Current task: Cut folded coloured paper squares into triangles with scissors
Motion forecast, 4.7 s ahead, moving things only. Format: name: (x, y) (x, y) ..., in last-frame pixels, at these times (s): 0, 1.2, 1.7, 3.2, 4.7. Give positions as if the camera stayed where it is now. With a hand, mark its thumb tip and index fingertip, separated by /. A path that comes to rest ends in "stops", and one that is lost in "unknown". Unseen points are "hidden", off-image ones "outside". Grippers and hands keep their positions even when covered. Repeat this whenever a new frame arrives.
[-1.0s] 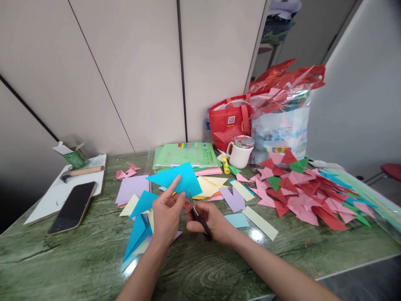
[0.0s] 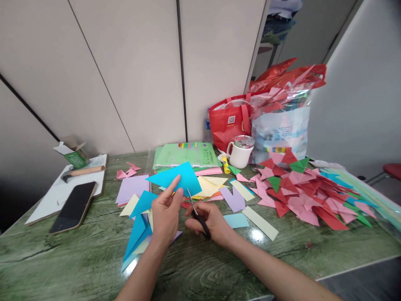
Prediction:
left hand: (183, 189)/(178, 176) (188, 194)/(183, 179) (188, 194)/(184, 178) (193, 198)/(189, 181) (184, 191)/(180, 178)
right hand: (183, 225)/(187, 219) (184, 227)/(189, 218) (184, 224)/(190, 214) (187, 219)/(198, 211) (189, 220)/(187, 207)

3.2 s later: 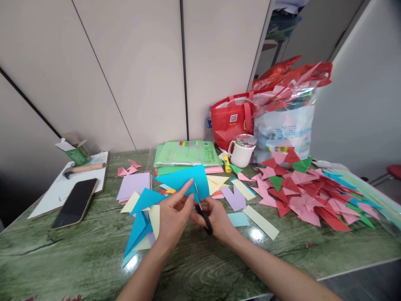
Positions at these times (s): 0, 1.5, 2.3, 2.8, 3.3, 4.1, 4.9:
left hand: (194, 196)/(190, 179) (185, 189)/(181, 176) (188, 192)/(185, 178) (189, 192)/(186, 179) (192, 193)/(190, 180) stops
right hand: (188, 217)/(199, 209) (190, 218)/(188, 205) (190, 214)/(190, 206) (189, 215)/(192, 209) (190, 213)/(194, 208) (192, 213)/(197, 210) (191, 212)/(198, 208)

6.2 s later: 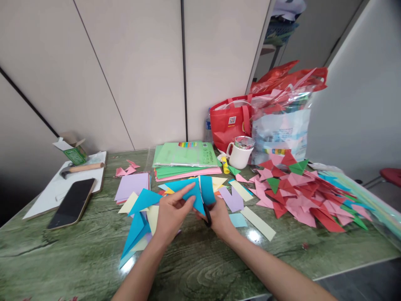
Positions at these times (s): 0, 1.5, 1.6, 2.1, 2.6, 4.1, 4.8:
black-handled scissors: (206, 210) (205, 196) (205, 195) (206, 197) (194, 217) (196, 214) (197, 214)
folded blue paper: (189, 189) (143, 200) stops
blue paper strip: (207, 190) (251, 208) stops
folded pale yellow paper: (218, 183) (218, 183) (195, 187) (193, 183) (160, 170) (181, 178) (186, 177)
left hand: (196, 198)/(196, 184) (192, 199)/(195, 199) (197, 201)/(199, 201) (195, 191)/(195, 188) (162, 175)/(164, 177) (178, 185)/(172, 172) (186, 190)/(178, 175)
right hand: (189, 208)/(200, 208) (212, 202)/(203, 192) (211, 200)/(204, 191) (204, 196)/(203, 191) (182, 227)/(185, 212) (187, 222)/(186, 214) (187, 224)/(186, 214)

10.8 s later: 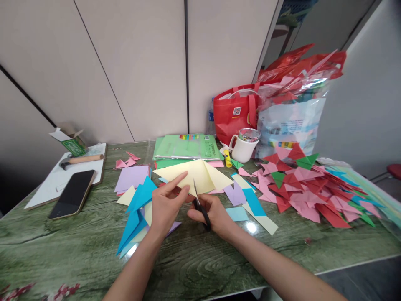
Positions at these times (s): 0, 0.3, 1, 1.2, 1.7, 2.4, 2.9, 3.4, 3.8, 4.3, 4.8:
folded pale yellow paper: (189, 176) (189, 176) (188, 176) (189, 176) (186, 177) (187, 182) (187, 181) (187, 182) (187, 182) (187, 183) (181, 179)
right hand: (186, 215)/(194, 210) (187, 213)/(189, 206) (187, 210)/(190, 208) (187, 209)/(191, 209) (186, 212)/(190, 210) (188, 212)/(194, 206) (188, 211)/(196, 208) (187, 211)/(194, 208) (187, 211)/(189, 203) (187, 210)/(191, 206) (186, 215)/(191, 208)

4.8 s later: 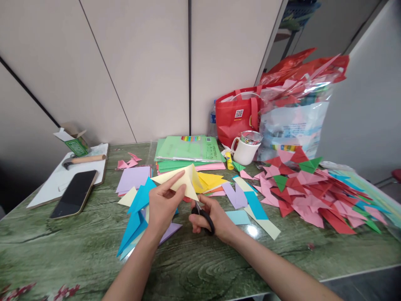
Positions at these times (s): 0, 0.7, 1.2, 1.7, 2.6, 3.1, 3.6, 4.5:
black-handled scissors: (200, 212) (207, 211) (207, 208) (207, 207) (207, 206) (210, 197) (218, 192) (216, 192)
folded pale yellow paper: (183, 181) (193, 187) (196, 190) (195, 189) (196, 190) (155, 212) (152, 203) (152, 203)
pale yellow paper half: hidden hidden hidden hidden hidden (191, 215) (206, 215) hidden
left hand: (186, 186)/(181, 171) (194, 192)/(192, 174) (196, 195)/(194, 176) (196, 197)/(195, 177) (195, 193)/(193, 175) (153, 191)/(159, 193) (194, 223)/(208, 214) unknown
right hand: (187, 218)/(192, 210) (189, 213)/(193, 204) (189, 213)/(195, 202) (188, 213)/(198, 205) (189, 209)/(198, 207) (207, 193)/(206, 184) (211, 188)/(215, 180) (204, 189)/(208, 182)

